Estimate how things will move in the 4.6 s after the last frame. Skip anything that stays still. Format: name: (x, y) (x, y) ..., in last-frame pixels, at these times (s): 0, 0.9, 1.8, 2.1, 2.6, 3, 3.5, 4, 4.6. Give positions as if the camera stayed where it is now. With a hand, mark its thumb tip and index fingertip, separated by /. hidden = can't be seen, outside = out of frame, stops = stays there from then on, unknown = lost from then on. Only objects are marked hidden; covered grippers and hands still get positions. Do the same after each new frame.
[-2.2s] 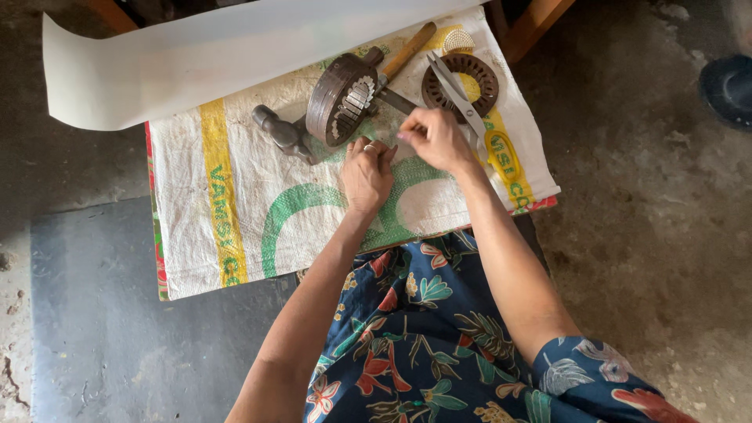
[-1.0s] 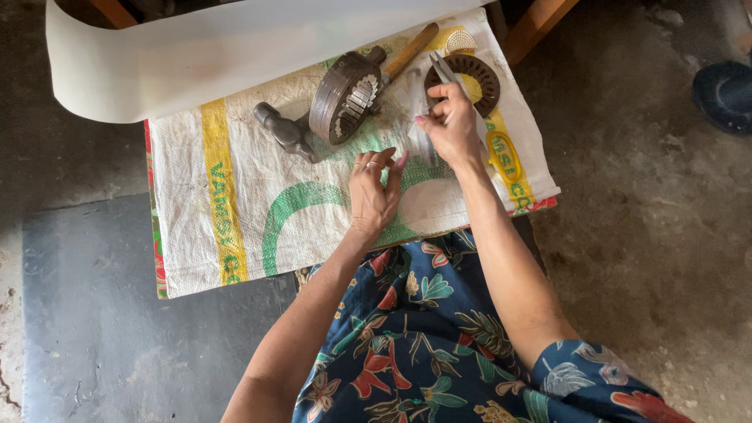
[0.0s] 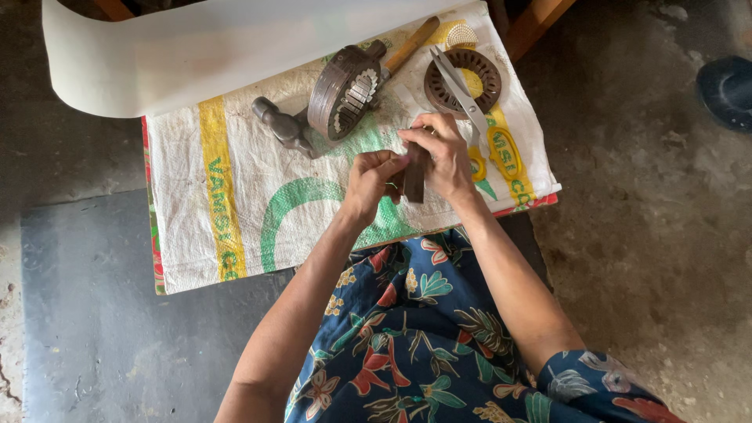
flat metal ruler: (415, 168) (422, 111) (403, 109) (400, 107) (402, 104) (402, 104) (402, 101) (405, 98) (418, 102)
left hand: (403, 155)/(406, 172) (398, 187)/(397, 164) (396, 184)/(392, 168) (387, 186)/(389, 170) (388, 184)/(388, 168) (388, 184)/(389, 168) (391, 182)/(388, 171) (394, 177)/(389, 169) (390, 180)/(390, 164)
right hand: (410, 141)/(401, 128) (400, 145)/(407, 141) (390, 147)/(408, 141) (389, 144)/(405, 140) (390, 140)/(409, 138) (393, 135)/(406, 138) (392, 134)/(402, 133) (390, 131)/(399, 129) (398, 137)/(408, 132)

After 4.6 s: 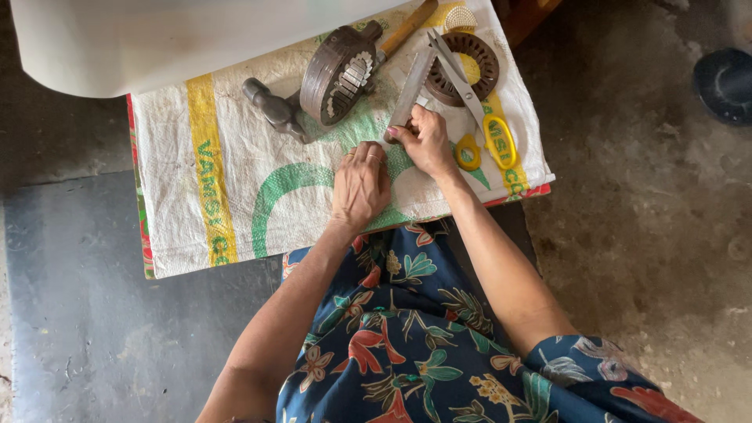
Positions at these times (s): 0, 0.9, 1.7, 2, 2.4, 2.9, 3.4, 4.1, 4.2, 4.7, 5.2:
flat metal ruler: (410, 93) (404, 123) (406, 123) (409, 127) (404, 129) (427, 118) (404, 132) (400, 129) (398, 129) (434, 95) (411, 101)
left hand: (381, 171)/(380, 155) (387, 176)/(361, 106) (383, 183)/(369, 100) (380, 180)/(366, 98) (380, 177)/(371, 103) (377, 176)/(370, 102) (377, 176)/(371, 104) (378, 174)/(373, 104) (378, 175)/(373, 105) (366, 172)/(369, 99) (372, 162)/(374, 98)
right hand: (389, 128)/(399, 123) (397, 141)/(394, 140) (399, 139)/(398, 140) (399, 141)/(396, 140) (397, 148)/(385, 143) (401, 136)/(401, 136) (397, 143)/(386, 141) (397, 146)/(386, 140) (401, 147)/(387, 141) (421, 120)/(440, 94) (387, 157)/(381, 130)

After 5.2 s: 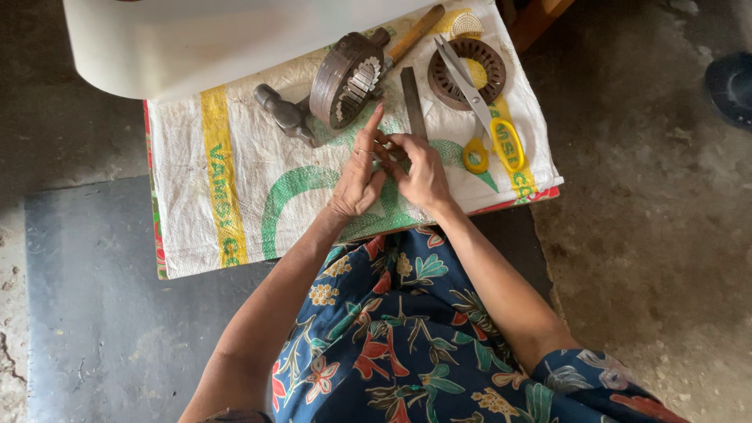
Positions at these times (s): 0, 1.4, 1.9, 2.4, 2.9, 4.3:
left hand: (376, 169)/(377, 107) (389, 136)/(392, 138) (392, 139)/(391, 143) (397, 145)/(395, 144) (400, 147)/(394, 150) (393, 147)/(384, 149)
right hand: (391, 163)/(384, 137) (400, 139)/(400, 139) (399, 139)/(397, 140) (399, 141)/(398, 142) (405, 144)/(400, 143) (394, 139)/(399, 145)

